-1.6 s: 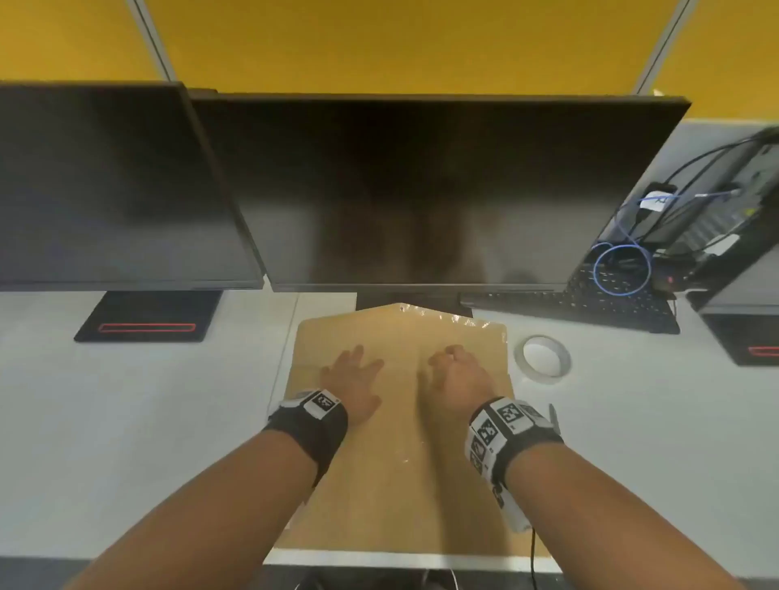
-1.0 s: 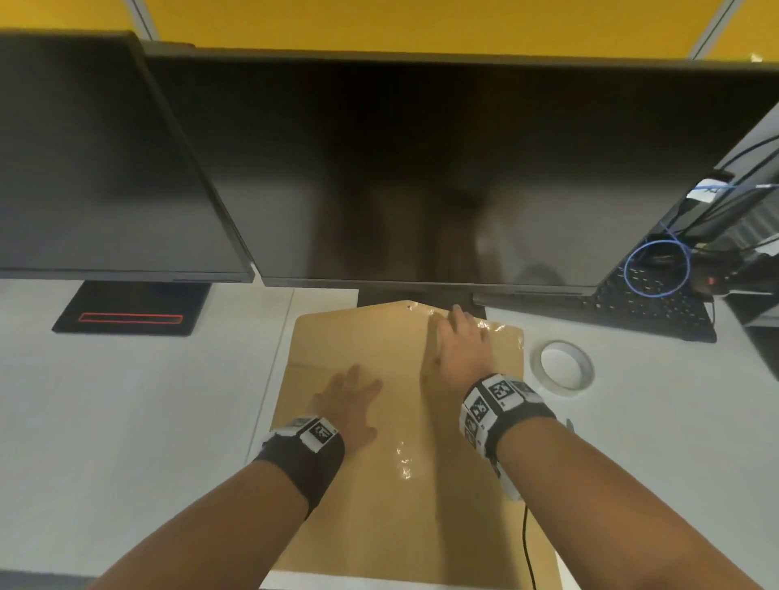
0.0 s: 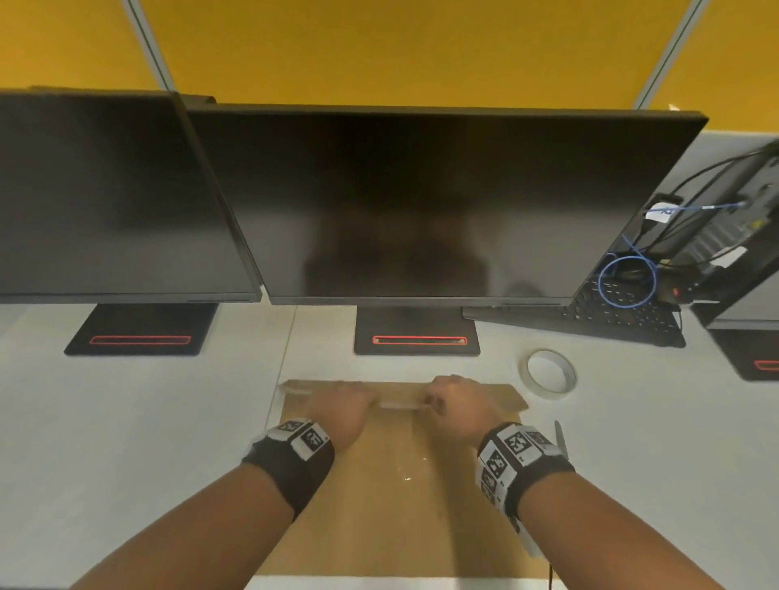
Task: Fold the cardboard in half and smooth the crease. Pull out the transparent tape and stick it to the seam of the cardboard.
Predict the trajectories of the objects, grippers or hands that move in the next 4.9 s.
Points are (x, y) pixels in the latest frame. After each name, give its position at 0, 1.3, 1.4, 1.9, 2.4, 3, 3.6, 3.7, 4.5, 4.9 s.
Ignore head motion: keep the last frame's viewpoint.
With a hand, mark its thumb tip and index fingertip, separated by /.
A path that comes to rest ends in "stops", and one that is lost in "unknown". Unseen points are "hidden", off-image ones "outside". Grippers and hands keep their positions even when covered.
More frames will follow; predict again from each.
brown cardboard envelope: (402, 474) (396, 454) stops
roll of transparent tape: (548, 372) (553, 368) (552, 368) (543, 366) (430, 372) (385, 393) (404, 386) (409, 384) (414, 410) (397, 416)
left hand: (362, 403)/(379, 397) (419, 435)/(411, 392) (426, 434)/(425, 391) (434, 437)/(431, 395) (439, 391)/(422, 376) (383, 389)/(371, 402) (420, 372)/(402, 380) (427, 367)/(398, 387) (433, 376)/(402, 402) (425, 395)/(397, 408)
right hand: (432, 402)/(417, 396) (540, 397)/(521, 368) (542, 394)/(522, 370) (533, 383)/(519, 385) (428, 362)/(425, 364) (394, 375)/(393, 380) (445, 368)/(442, 373) (455, 369)/(449, 374) (489, 394)/(492, 400) (501, 389)/(502, 398)

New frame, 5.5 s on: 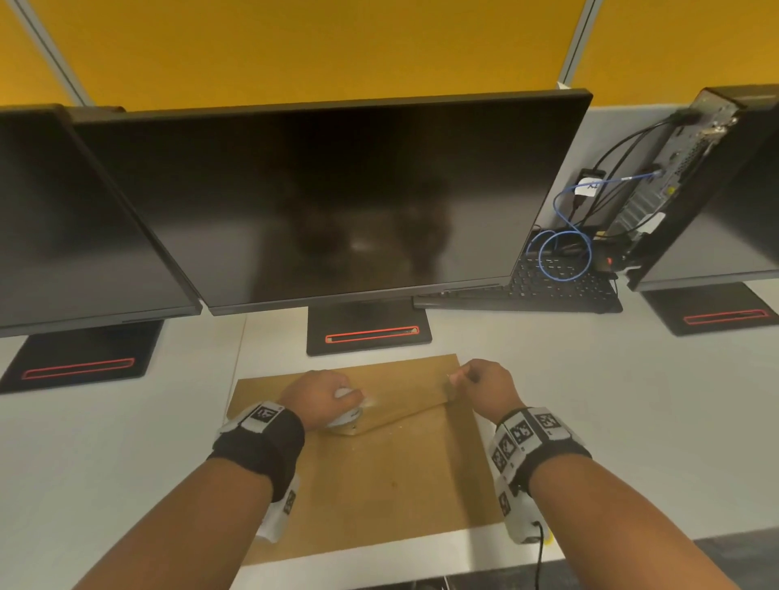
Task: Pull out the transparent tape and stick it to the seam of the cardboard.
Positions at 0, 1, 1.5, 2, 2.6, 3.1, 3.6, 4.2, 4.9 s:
roll of transparent tape: (342, 409) (323, 422) (320, 424) (322, 441) hidden hidden hidden hidden hidden
left hand: (363, 389)/(342, 406) (358, 402)/(323, 418) (350, 401)/(323, 421) (352, 421)/(329, 426) (347, 425)/(338, 423) (344, 418)/(343, 423) (344, 417)/(344, 422) (344, 418)/(344, 421) (352, 421)/(324, 433)
right hand: (457, 377)/(455, 383) (466, 379)/(464, 389) (485, 380)/(475, 390) (475, 385)/(473, 397) (469, 391)/(467, 398) (468, 392)/(467, 398) (478, 391)/(473, 392) (440, 405)/(431, 402) (362, 426)/(373, 425)

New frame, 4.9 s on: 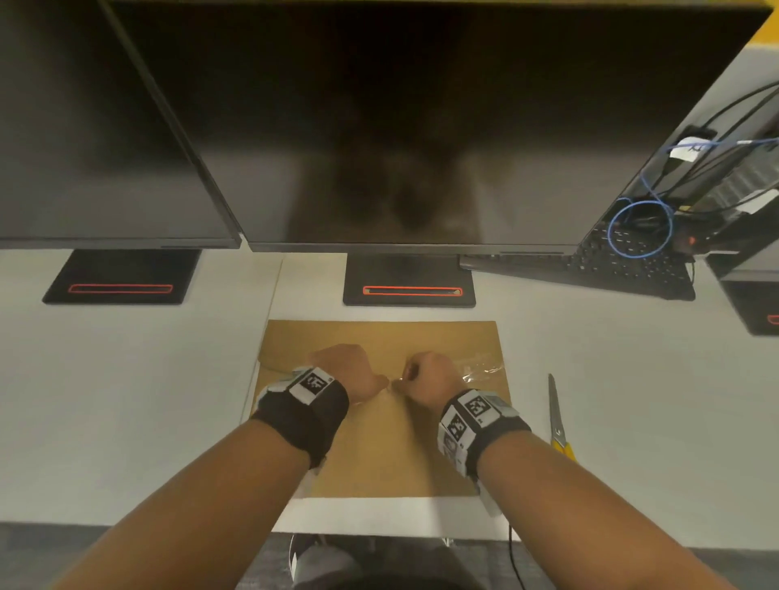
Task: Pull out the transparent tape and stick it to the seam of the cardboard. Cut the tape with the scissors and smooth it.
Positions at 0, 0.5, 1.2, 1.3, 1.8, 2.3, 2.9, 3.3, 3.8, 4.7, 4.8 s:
yellow-handled scissors: (559, 434) (559, 434) (559, 434) (559, 434) (559, 434) (559, 434) (559, 434) (611, 431) (611, 394) (392, 352) (389, 353)
left hand: (387, 377)/(357, 384) (355, 378)/(331, 380) (336, 380)/(341, 371) (331, 383)/(339, 371) (395, 415)/(402, 373) (401, 416)/(400, 372) (437, 413)/(441, 368) (456, 413)/(449, 367) (459, 402)/(450, 364) (373, 323)/(369, 335) (369, 323)/(367, 334)
right hand: (395, 382)/(406, 383) (388, 384)/(403, 383) (382, 385)/(405, 380) (380, 385)/(404, 380) (418, 377)/(418, 381) (488, 361)/(485, 367) (531, 369)/(548, 363) (546, 383)/(545, 363) (523, 348)/(518, 336) (407, 382)/(389, 355) (404, 391)/(388, 354)

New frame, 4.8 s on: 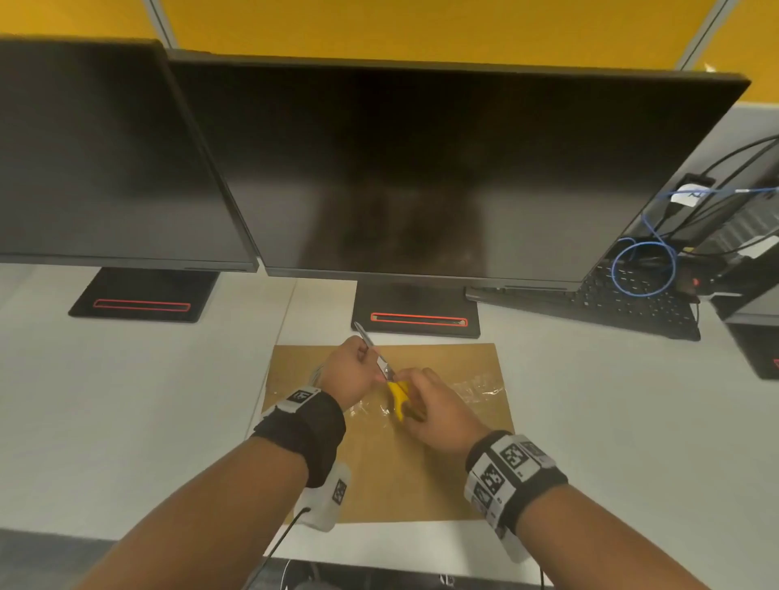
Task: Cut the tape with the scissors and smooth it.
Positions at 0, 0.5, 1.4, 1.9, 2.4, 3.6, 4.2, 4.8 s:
yellow-handled scissors: (391, 380) (396, 378) (453, 416) (440, 413) (438, 414) (518, 378) (471, 433) (449, 452)
left hand: (374, 350)/(371, 360) (379, 349)/(380, 357) (374, 395)/(375, 400) (380, 398)/(377, 405) (380, 398)/(376, 405) (401, 399)/(410, 367) (399, 417)/(410, 354) (375, 407)/(405, 373)
right hand: (405, 418)/(392, 380) (414, 406)/(407, 371) (469, 430)/(440, 410) (456, 419)/(429, 403) (446, 418)/(429, 407) (530, 403)/(521, 387) (497, 448)/(472, 427) (473, 454)/(445, 444)

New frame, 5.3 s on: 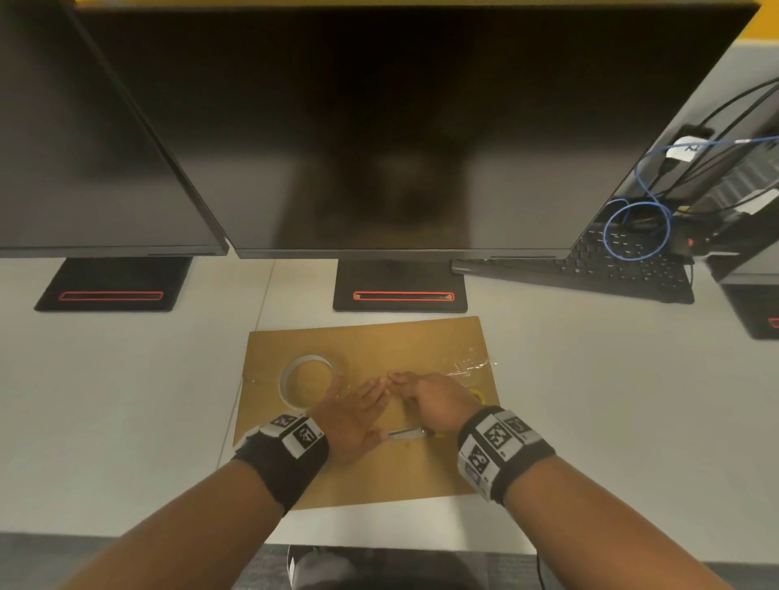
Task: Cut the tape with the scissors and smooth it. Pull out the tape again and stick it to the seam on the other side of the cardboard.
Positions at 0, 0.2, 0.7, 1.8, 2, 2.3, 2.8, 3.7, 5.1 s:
left hand: (390, 427)/(388, 385) (399, 438)/(387, 388) (392, 435)/(377, 389) (439, 378)/(462, 357) (446, 371)/(457, 320) (447, 382)/(451, 312) (451, 372)/(451, 316) (369, 394)/(373, 339) (321, 393)/(323, 380)
right hand: (410, 394)/(381, 378) (431, 392)/(401, 373) (436, 380)/(427, 369) (469, 377)/(464, 375) (473, 376)/(467, 379) (487, 371)/(484, 358) (490, 367)/(485, 354) (409, 385)/(414, 386) (336, 376)/(335, 364)

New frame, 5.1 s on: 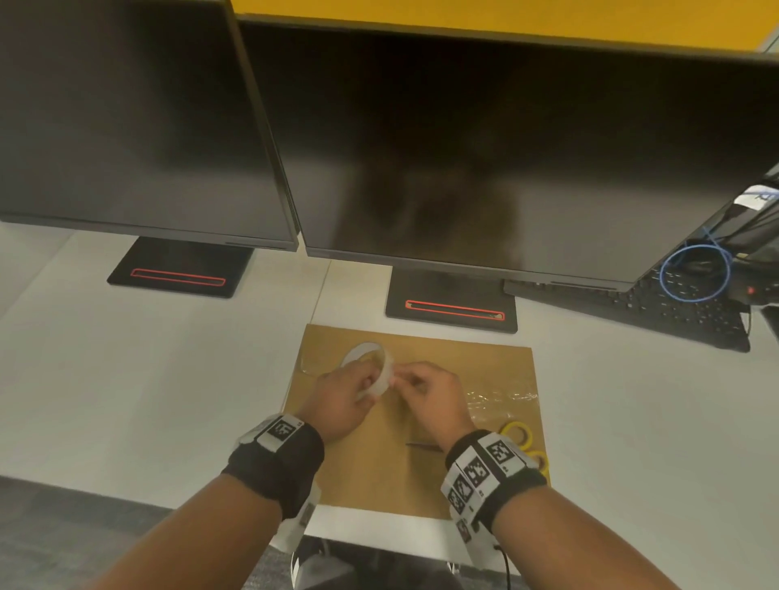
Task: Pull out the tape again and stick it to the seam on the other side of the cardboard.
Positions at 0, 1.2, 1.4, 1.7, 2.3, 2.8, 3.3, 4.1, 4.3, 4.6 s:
roll of transparent tape: (368, 370) (408, 360) (407, 352) (405, 349) (409, 350) (408, 347) (403, 347) (363, 351) (362, 350) (358, 356)
left hand: (375, 394)/(377, 382) (408, 392)/(425, 342) (397, 386)/(430, 358) (390, 380)/(420, 369) (420, 371)/(414, 374) (413, 372)/(405, 374) (408, 369)/(403, 368) (384, 317)/(353, 342) (374, 313)/(358, 337) (385, 332)/(363, 344)
right hand: (391, 380)/(390, 368) (414, 362)/(423, 340) (430, 345)/(432, 351) (430, 342)/(417, 351) (418, 340)/(420, 339) (424, 334)/(416, 314) (422, 324)/(424, 326) (423, 337)/(425, 346) (425, 349)/(428, 361) (429, 361)/(431, 374)

